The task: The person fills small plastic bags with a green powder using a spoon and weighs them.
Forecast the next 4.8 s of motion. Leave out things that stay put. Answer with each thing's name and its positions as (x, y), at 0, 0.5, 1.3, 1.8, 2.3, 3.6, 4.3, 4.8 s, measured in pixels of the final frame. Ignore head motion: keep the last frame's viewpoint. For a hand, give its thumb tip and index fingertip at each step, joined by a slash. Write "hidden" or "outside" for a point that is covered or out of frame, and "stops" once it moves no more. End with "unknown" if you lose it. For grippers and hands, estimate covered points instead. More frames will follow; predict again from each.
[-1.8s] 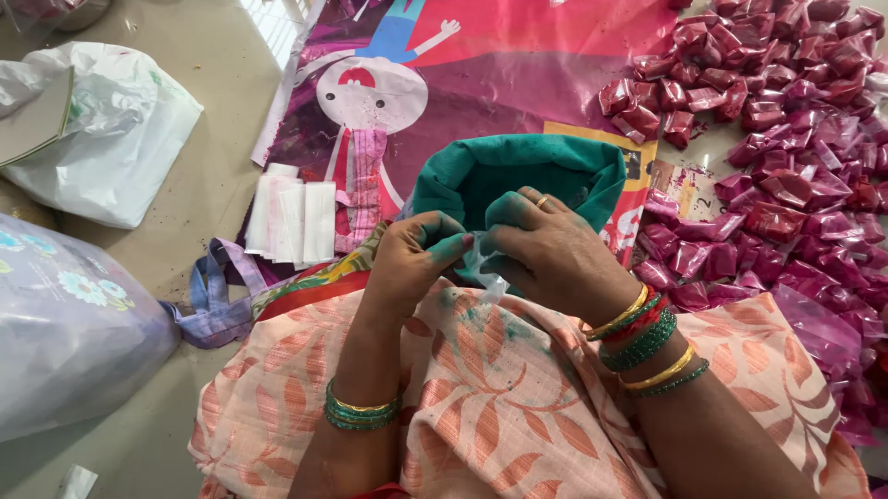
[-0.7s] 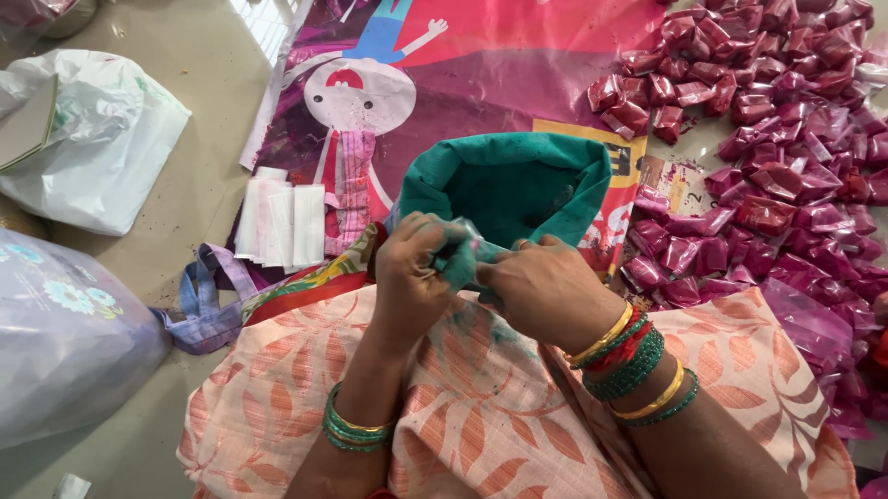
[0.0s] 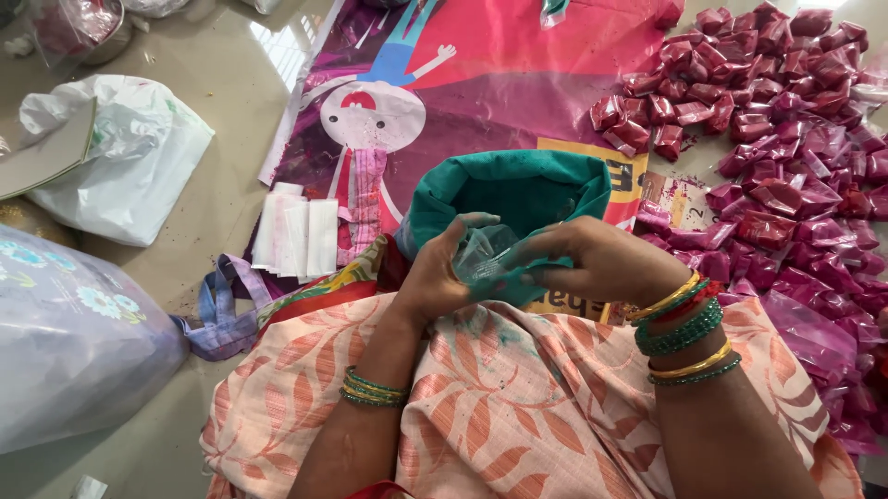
small clear plastic bag with green powder: (480, 255) (422, 211) (439, 218) (448, 221) (465, 234) (455, 226) (464, 231) (454, 223)
metal spoon: hidden hidden hidden (534, 216) (529, 196) (523, 234) (529, 194) (523, 209)
left hand: (507, 289)/(497, 221) (462, 239)/(427, 186) (474, 245)/(441, 189) (480, 253)/(450, 195) (488, 270)/(462, 203) (483, 256)/(447, 192) (486, 264)/(454, 195) (480, 251)/(441, 187)
right hand: (532, 287)/(509, 264) (554, 205)/(576, 196) (525, 216)/(539, 210) (568, 187)/(575, 190) (580, 168)/(592, 181) (533, 218)/(536, 221) (560, 184)/(565, 183) (546, 203)/(553, 204)

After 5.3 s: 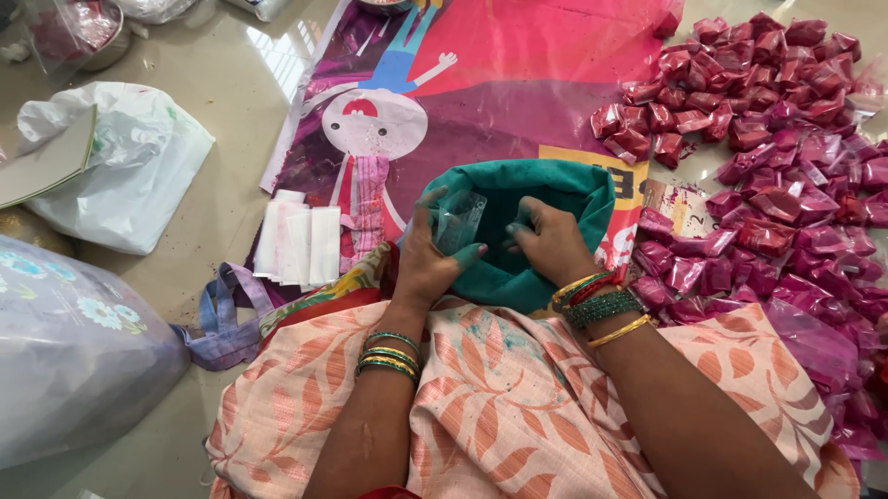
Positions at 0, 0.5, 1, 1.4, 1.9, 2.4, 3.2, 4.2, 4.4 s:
small clear plastic bag with green powder: (458, 223) (450, 223) (473, 232) (470, 230) (459, 224) (452, 222) (465, 229) (450, 226) (450, 225)
metal spoon: (511, 243) (528, 198) (528, 196) (518, 200) (513, 213) (509, 223) (524, 200) (506, 244) (503, 252)
left hand: (485, 248)/(445, 188) (481, 247)/(441, 187) (493, 265)/(463, 192) (488, 258)/(454, 188) (482, 250)/(441, 188) (480, 243)/(435, 188) (485, 257)/(447, 188) (476, 245)/(425, 188) (476, 244)/(425, 186)
right hand: (512, 227)/(519, 223) (562, 179)/(570, 185) (566, 177)/(575, 183) (548, 213)/(545, 203) (499, 239)/(508, 229) (526, 214)/(529, 215) (561, 183)/(565, 191) (495, 246)/(501, 235) (506, 238)/(515, 242)

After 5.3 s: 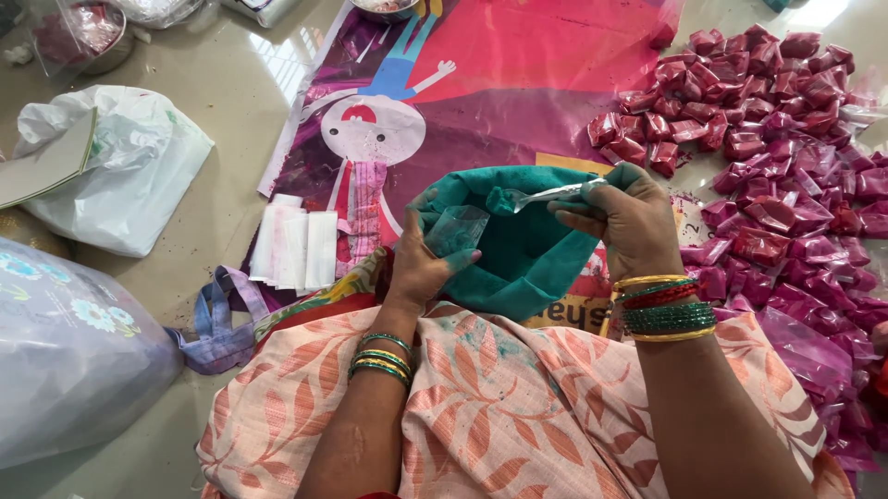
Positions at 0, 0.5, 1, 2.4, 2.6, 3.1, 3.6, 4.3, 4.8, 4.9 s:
small clear plastic bag with green powder: (455, 231) (461, 235) (457, 234) (508, 217) (509, 224) (504, 218) (506, 232) (500, 247) (507, 208) (506, 206)
metal spoon: (541, 195) (506, 223) hidden hidden hidden hidden hidden hidden hidden hidden
left hand: (479, 254)/(442, 200) (485, 262)/(448, 192) (481, 263)/(447, 198) (481, 253)/(485, 234) (479, 247)/(478, 242) (466, 231)/(465, 228) (476, 240)/(465, 194) (454, 244)/(481, 234) (459, 238)/(467, 233) (462, 238)/(466, 231)
right hand: (592, 185)/(598, 187) (523, 211)/(526, 209) (564, 218)/(573, 210) (530, 220)/(533, 204) (529, 229)/(530, 213) (529, 246)/(528, 235) (533, 251)/(531, 246) (531, 256)/(530, 244) (532, 218)/(536, 213) (532, 215)/(534, 215)

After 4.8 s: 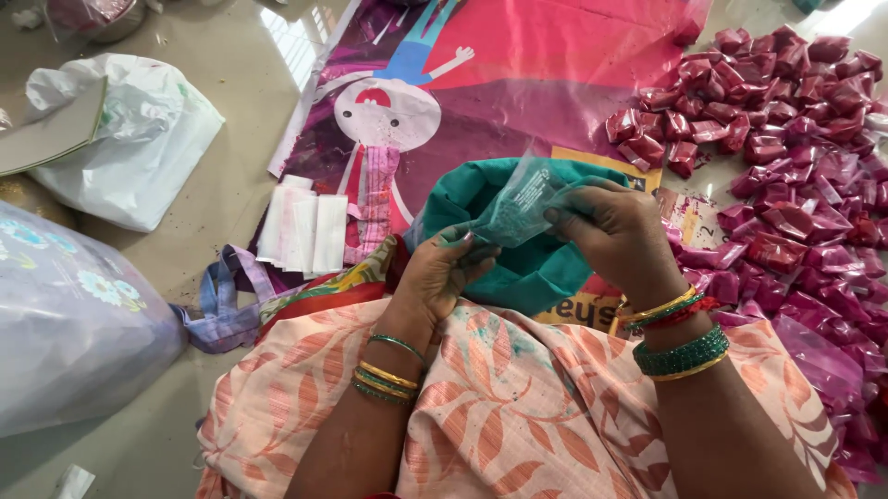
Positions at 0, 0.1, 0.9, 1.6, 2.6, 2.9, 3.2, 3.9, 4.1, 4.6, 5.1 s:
small clear plastic bag with green powder: (520, 205) (520, 203) (510, 243) (517, 256) (463, 209) (439, 199) (433, 200) (425, 203) (418, 204) (424, 204) (430, 203)
metal spoon: hidden hidden hidden hidden hidden (527, 226) (522, 224) (509, 220) (521, 223) (526, 220) (533, 207)
left hand: (468, 233)/(476, 228) (471, 234)/(475, 226) (503, 288)/(514, 233) (500, 289)/(523, 251) (400, 196)/(473, 192) (393, 192)/(455, 186) (383, 194)/(448, 188) (376, 196)/(434, 182) (375, 197)/(431, 188) (380, 195)/(436, 185) (390, 194)/(431, 191)
right hand: (548, 217)/(553, 212) (548, 214)/(551, 214) (539, 246)/(538, 234) (558, 240)/(531, 224) (561, 237)/(565, 216) (545, 215)/(553, 217) (527, 229)/(535, 228) (541, 213)/(531, 228) (552, 216)/(543, 231) (540, 213)/(530, 228) (571, 205)/(559, 217)

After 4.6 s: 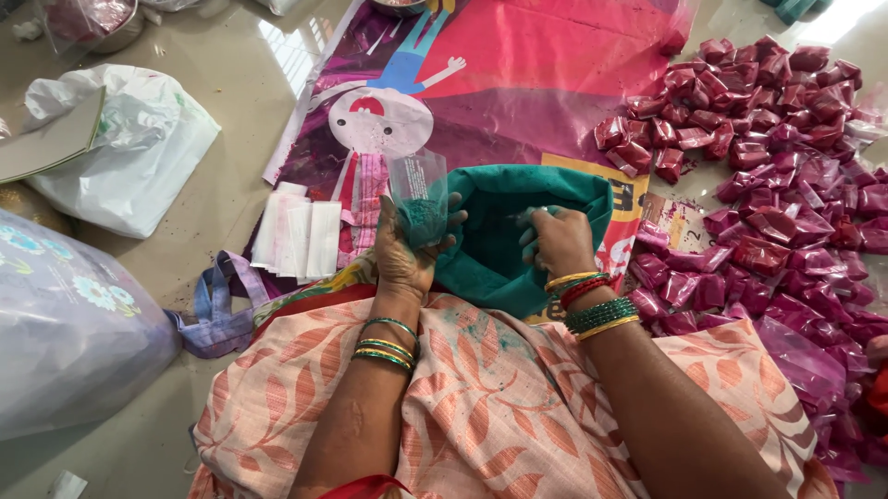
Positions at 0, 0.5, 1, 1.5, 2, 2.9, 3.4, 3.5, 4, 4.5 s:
small clear plastic bag with green powder: (419, 202) (426, 202) (454, 208) (471, 215) (473, 215) (453, 198) (461, 208) (469, 211) (498, 237) (568, 206)
metal spoon: (519, 216) (525, 204) (569, 180) (560, 176) (552, 183) (554, 211) hidden hidden hidden hidden
left hand: (376, 195)/(430, 185) (386, 193)/(426, 190) (414, 195)/(452, 200) (429, 195)/(456, 201) (429, 196)/(459, 204) (459, 227)/(464, 188) (444, 204)/(472, 201) (446, 206)/(477, 203) (475, 241)/(499, 235) (458, 214)/(487, 222)
right hand: (533, 209)/(523, 224) (562, 200)/(550, 212) (626, 173)/(612, 190) (620, 168)/(606, 184) (607, 177)/(590, 191) (574, 199)/(588, 208) (555, 225)/(584, 225) (549, 226)/(590, 203) (514, 261)/(521, 222) (563, 206)/(573, 214)

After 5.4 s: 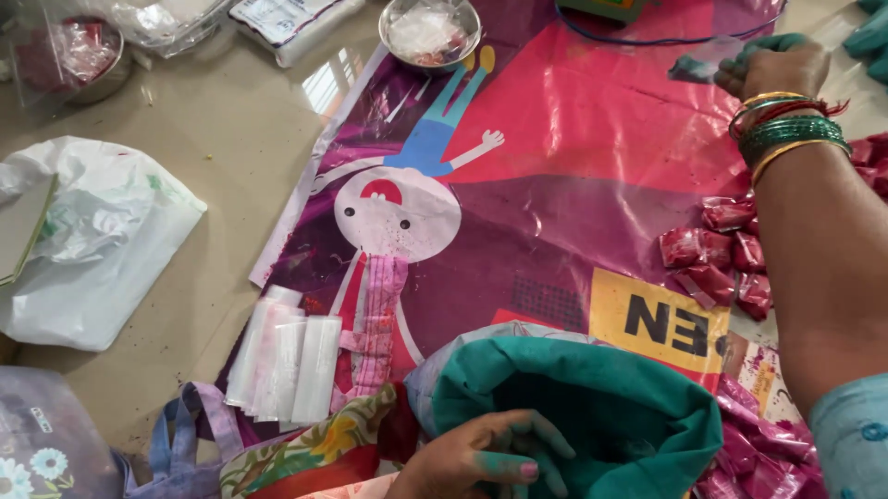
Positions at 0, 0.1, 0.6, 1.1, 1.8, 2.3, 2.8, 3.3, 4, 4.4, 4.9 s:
small clear plastic bag with green powder: (701, 64) (669, 77) (669, 77) (669, 77) (669, 77) (669, 77) hidden hidden hidden hidden hidden
small empty clear plastic bag: hidden hidden hidden hidden (300, 275) (547, 436) (559, 389) (571, 422) (566, 382) (546, 403) (529, 478)
spare folded clear plastic bag: hidden hidden hidden hidden hidden hidden (538, 492) (275, 306) (305, 411) stops
left hand: (533, 470)/(561, 451) (533, 473)/(559, 456) (476, 363)/(475, 330) (307, 314)/(289, 306) (275, 298)/(275, 293) (521, 425)/(522, 416) (508, 400)/(498, 412) (293, 319)/(286, 315) (572, 459)/(562, 404) (503, 392)/(505, 388) (511, 445)/(510, 441)
right hand: (736, 54)/(732, 52) (742, 61)/(734, 55) (806, 335)/(793, 327) (717, 404)/(705, 393) (653, 407)/(650, 387) (586, 421)/(578, 407) (584, 390)/(603, 396) (623, 390)/(626, 395) (572, 440)/(585, 434) (567, 459)/(548, 420) (556, 496)/(533, 496)

